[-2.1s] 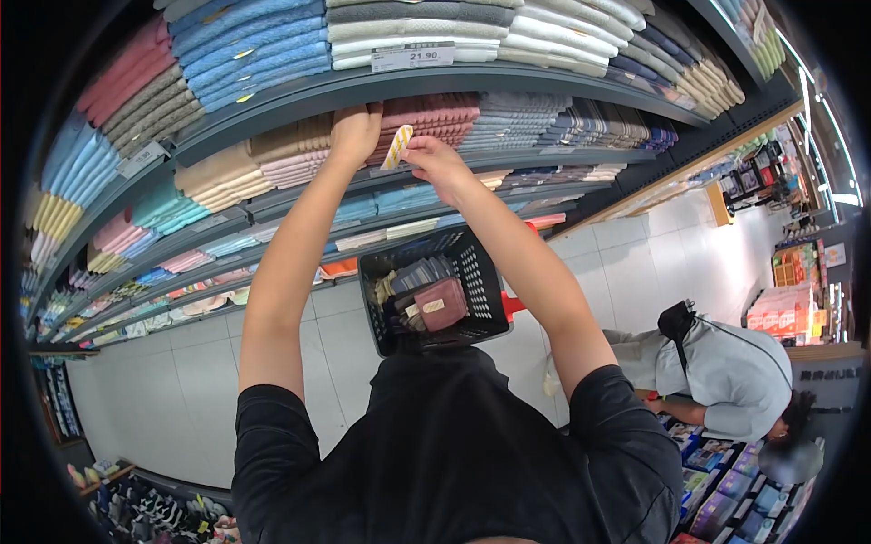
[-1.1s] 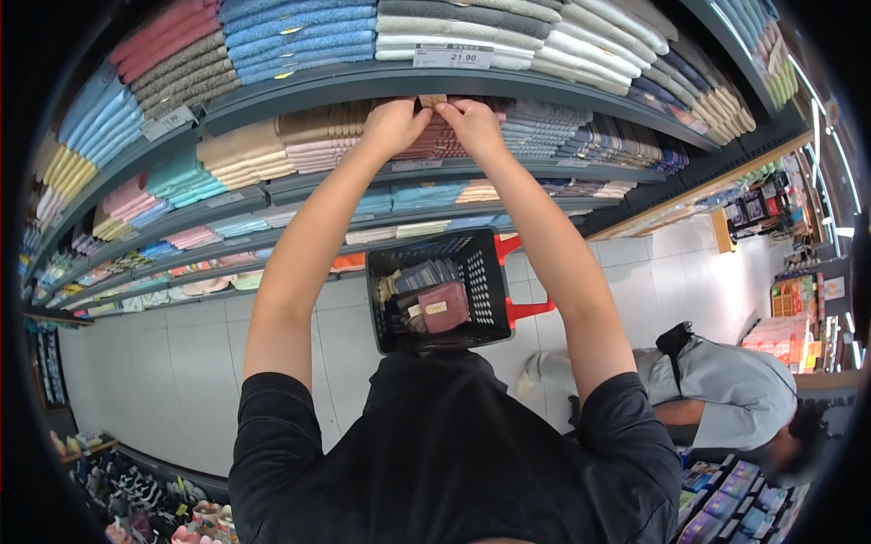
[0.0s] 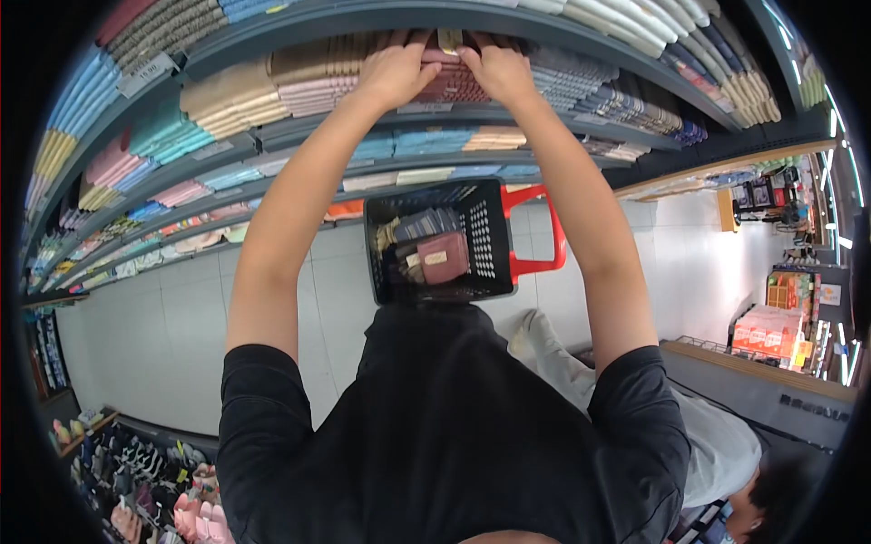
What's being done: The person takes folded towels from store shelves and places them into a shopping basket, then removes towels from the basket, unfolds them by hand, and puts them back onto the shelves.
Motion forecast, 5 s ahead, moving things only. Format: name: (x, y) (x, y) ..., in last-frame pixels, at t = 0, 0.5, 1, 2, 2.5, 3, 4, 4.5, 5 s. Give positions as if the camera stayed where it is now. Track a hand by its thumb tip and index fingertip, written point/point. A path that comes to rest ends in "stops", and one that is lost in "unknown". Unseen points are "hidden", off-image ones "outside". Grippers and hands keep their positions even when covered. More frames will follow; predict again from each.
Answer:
pink folded towel: (442, 257) (442, 257) (442, 257) (440, 252) (445, 258) (487, 266) (478, 256) (365, 225) (372, 214)
left hand: (436, 66)/(429, 29) (407, 261)/(399, 245) (423, 306)/(418, 302) (430, 302)/(426, 298) (450, 272)/(436, 250) (473, 279)/(467, 267) (437, 235)/(434, 214) (334, 229)/(339, 196) (290, 209)/(331, 191)
right hand: (461, 48)/(472, 28) (463, 268)/(465, 256) (461, 269)/(463, 265) (431, 261)/(428, 249) (447, 267)/(444, 258) (516, 267)/(511, 255) (529, 192)/(521, 180) (422, 209)/(399, 202) (415, 193)/(409, 175)

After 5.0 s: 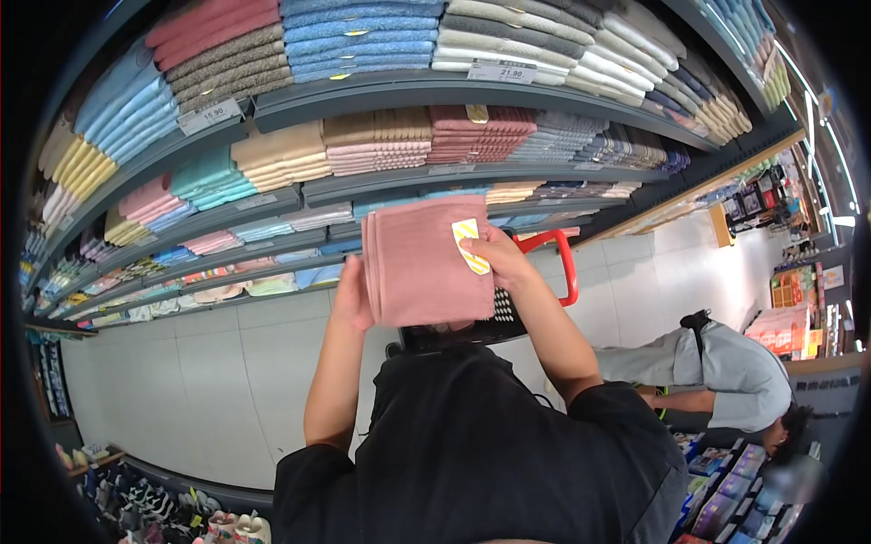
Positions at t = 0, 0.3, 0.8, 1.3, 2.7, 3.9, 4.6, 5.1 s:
pink folded towel: (429, 261) (439, 249) (473, 242) (482, 244) (494, 234) (493, 252) (489, 247) (492, 225)
left hand: (360, 256)/(389, 243) (414, 252)/(413, 233) (460, 240)/(454, 222) (459, 242)/(453, 225) (498, 210)/(495, 205) (492, 234)/(484, 227) (448, 221)/(459, 217) (450, 219)/(454, 216)
right hand: (462, 243)/(453, 229) (480, 221)/(466, 213) (502, 222)/(493, 216) (516, 234)/(501, 218) (517, 235)/(494, 222) (498, 273)/(493, 225) (523, 235)/(503, 222) (538, 204)/(519, 181)

